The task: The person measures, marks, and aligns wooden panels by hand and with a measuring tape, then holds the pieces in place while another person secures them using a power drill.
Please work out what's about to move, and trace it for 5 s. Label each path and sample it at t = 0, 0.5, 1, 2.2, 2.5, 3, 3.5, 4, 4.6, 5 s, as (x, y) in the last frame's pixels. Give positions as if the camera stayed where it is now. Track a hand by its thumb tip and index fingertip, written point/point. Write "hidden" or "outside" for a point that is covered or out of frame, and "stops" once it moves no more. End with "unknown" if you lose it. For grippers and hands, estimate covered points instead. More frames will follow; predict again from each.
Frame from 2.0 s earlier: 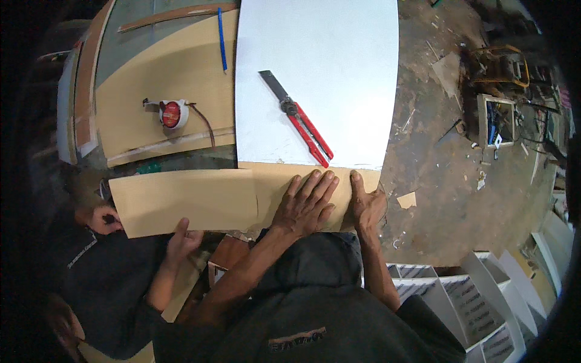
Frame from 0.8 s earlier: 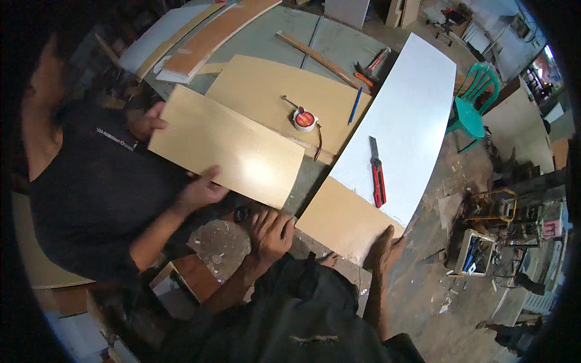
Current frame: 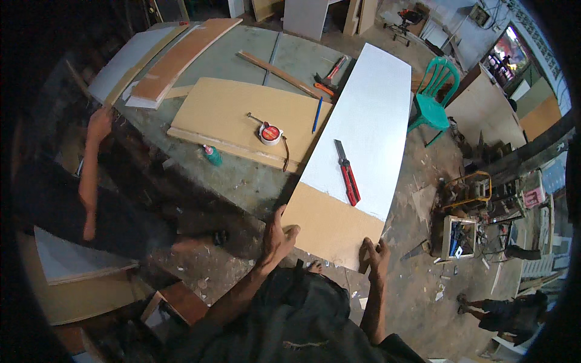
long white and tan panel: (360, 150) (363, 153) (368, 151) (363, 153) (366, 153) (369, 147) (360, 146) (360, 146) (372, 154) (422, 178)
red utility knife: (347, 174) (347, 174) (349, 175) (252, 73) stops
red and white tape measure: (270, 134) (270, 134) (270, 134) (273, 134) (289, 136) (379, 268) (282, 282) (306, 287) (357, 281) (366, 298)
blue pencil: (317, 114) (317, 114) (317, 114) (317, 114) (317, 114) (317, 114) (322, 108) (396, 137) hidden hidden
left hand: (297, 229)/(284, 208) (329, 194)/(318, 172) (351, 170)/(332, 142) (266, 150)/(271, 127) (281, 150)/(284, 126) (354, 292)/(377, 264) (278, 281)/(291, 277) (308, 286)/(314, 277) (356, 275)/(345, 270) (399, 283)/(391, 278)
right hand: (368, 239)/(370, 240) (364, 252)/(359, 251) (363, 257)/(359, 254) (360, 261)/(358, 258) (365, 262)/(364, 261) (391, 243)/(368, 246) (308, 119)/(316, 117) (395, 134)/(390, 136) (403, 164)/(395, 163) (458, 155)/(455, 155)

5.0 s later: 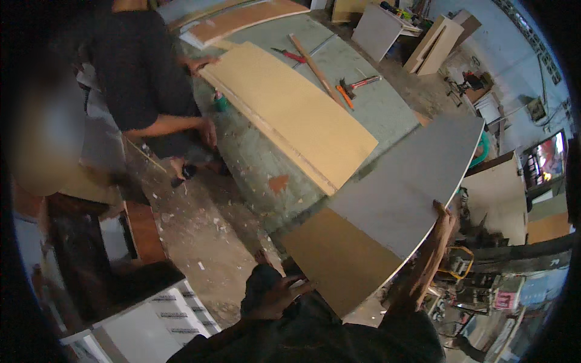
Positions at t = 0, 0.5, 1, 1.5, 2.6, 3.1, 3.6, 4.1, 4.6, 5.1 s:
long white and tan panel: (390, 204) (370, 218) (363, 204) (360, 199) (377, 173) stops
red and white tape measure: (266, 273) (267, 299) (259, 282) (249, 245) (292, 189) (306, 156) (381, 201) (398, 195) (403, 199) (402, 193)
blue pencil: hidden hidden (448, 174) (416, 150) (308, 154) (316, 134) (391, 168) (407, 170) (412, 172) (413, 172)
left hand: (313, 287)/(311, 281) (284, 280)/(288, 282) (263, 259)/(271, 269) (260, 237)/(258, 222) (278, 185)/(277, 162) (327, 217)/(315, 186) (264, 292)/(260, 283) (265, 296)/(261, 286) (266, 294)/(260, 281) (372, 220)/(366, 208)
right hand: (439, 202)/(437, 201) (421, 203)/(422, 209) (401, 160)/(423, 167) (377, 159)/(399, 115) (296, 229)/(276, 161) (325, 241)/(299, 144) (389, 241)/(376, 194) (399, 232)/(390, 192) (404, 235)/(393, 198) (403, 237)/(393, 195)

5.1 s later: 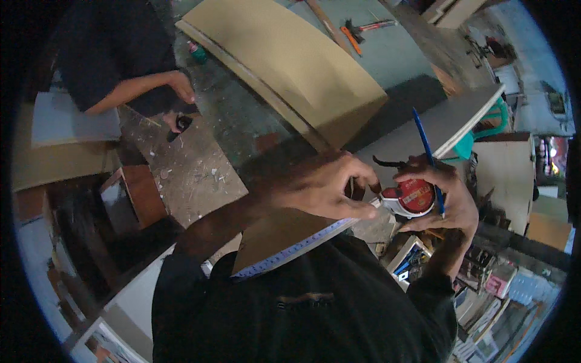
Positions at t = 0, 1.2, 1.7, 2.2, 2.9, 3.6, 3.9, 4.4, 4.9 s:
blue pencil: (431, 162) (403, 269) (431, 247) (381, 265) stops
left hand: (370, 212)/(366, 191) (366, 204)/(367, 192) (367, 204)/(365, 195) (366, 203)/(370, 191) (363, 202)/(366, 191) (363, 199)/(369, 189) (364, 202)/(372, 188) (364, 199)/(368, 188) (369, 205)/(374, 192)
right hand: (405, 235)/(401, 181) (379, 285)/(383, 262) (402, 288)/(415, 244) (356, 262)/(355, 237) (350, 247)/(352, 240) (347, 253)/(350, 239) (346, 247)/(351, 239) stops

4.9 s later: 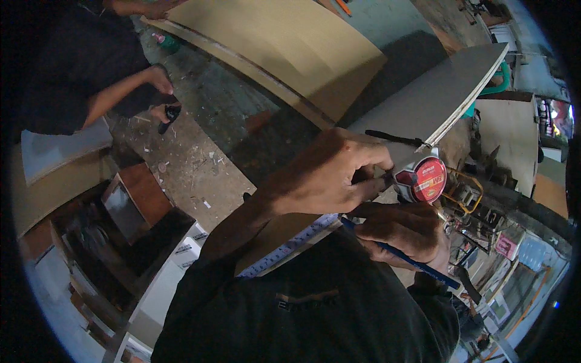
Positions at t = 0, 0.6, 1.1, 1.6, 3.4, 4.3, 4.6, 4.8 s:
long white and tan panel: (390, 129) (390, 129) (390, 129) (390, 129) (362, 150) (352, 161) (346, 168) (337, 176)
tan panel with white back: (272, 44) (272, 44) (272, 44) (272, 44) (272, 44) (265, 28) (266, 28) (259, 33)
red and white tape measure: (424, 180) (424, 180) (423, 184) (412, 181) (376, 14) hidden hidden hidden
blue pencil: (400, 254) (402, 256) (458, 209) (432, 190) (363, 0) (371, 9) stops
left hand: (379, 188)/(385, 173) (379, 188)/(384, 173) (383, 188)/(380, 173) (384, 186)/(373, 170) (251, 277)/(253, 236) (250, 270)/(241, 234) (251, 271)/(240, 233) (256, 274)/(243, 235)
right hand: (361, 234)/(365, 229) (364, 234)/(364, 231) (410, 221)/(425, 182) (408, 208)/(394, 160) (364, 9)/(376, 14) (356, 41)/(371, 37) (355, 37)/(369, 34) (352, 31)/(362, 34)

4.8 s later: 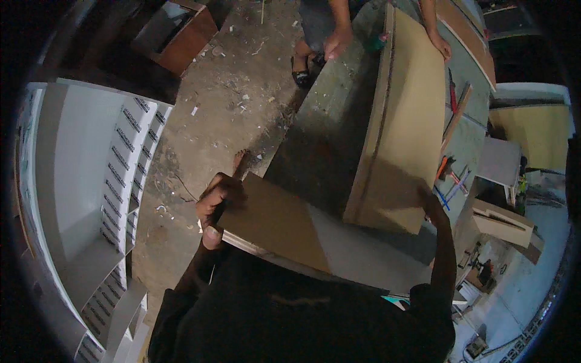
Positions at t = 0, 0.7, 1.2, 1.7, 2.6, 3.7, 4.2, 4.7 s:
long white and tan panel: (343, 252) (342, 254) (335, 254) (328, 257) (357, 271) (354, 239) (386, 256) (384, 272)
tan panel with white back: (404, 127) (423, 146) (417, 142) (395, 143) (381, 150) (375, 147) (382, 150) (405, 99)
left hand: (206, 228)/(228, 188) (207, 226)/(225, 179) (240, 228)/(235, 197) (239, 222)/(236, 203) (231, 248)/(244, 236) (245, 214)/(249, 181) (211, 204)/(266, 194) (325, 243)/(353, 249)
right hand: (418, 189)/(417, 196) (471, 221)/(465, 206) (470, 210)/(470, 197) (438, 211)/(444, 199) (381, 181)/(393, 156) (366, 209)/(379, 182) (332, 250)/(349, 250) (351, 288)/(365, 285)

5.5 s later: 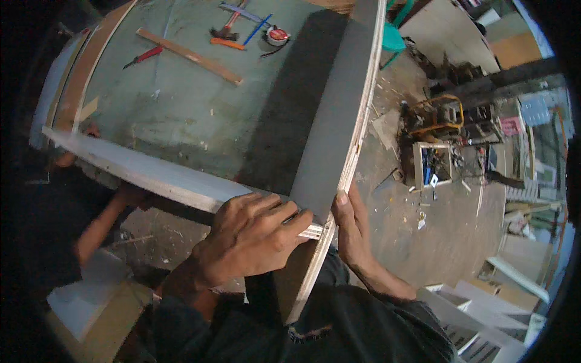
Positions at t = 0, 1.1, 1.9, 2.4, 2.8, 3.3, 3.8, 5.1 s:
long white and tan panel: (331, 145) (346, 122) (331, 146) (330, 143) (329, 143) (330, 142) (331, 142) (336, 139)
tan panel with white back: (159, 177) (136, 172) (177, 179) (178, 179) (176, 179) (177, 179) (179, 180) (94, 168)
left hand: (299, 236)/(302, 219) (293, 224)/(293, 209) (281, 239)/(292, 221) (280, 235)/(291, 223) (281, 239)/(294, 225) (279, 241)/(295, 224) (284, 240)/(292, 227) (298, 243)/(334, 229)
right hand: (336, 194)/(339, 165) (294, 257)/(335, 197) (289, 270)/(321, 209) (288, 269)/(321, 212) (292, 272)/(323, 215) (294, 271)/(326, 213) (294, 270)/(331, 215) (292, 288)/(328, 238)

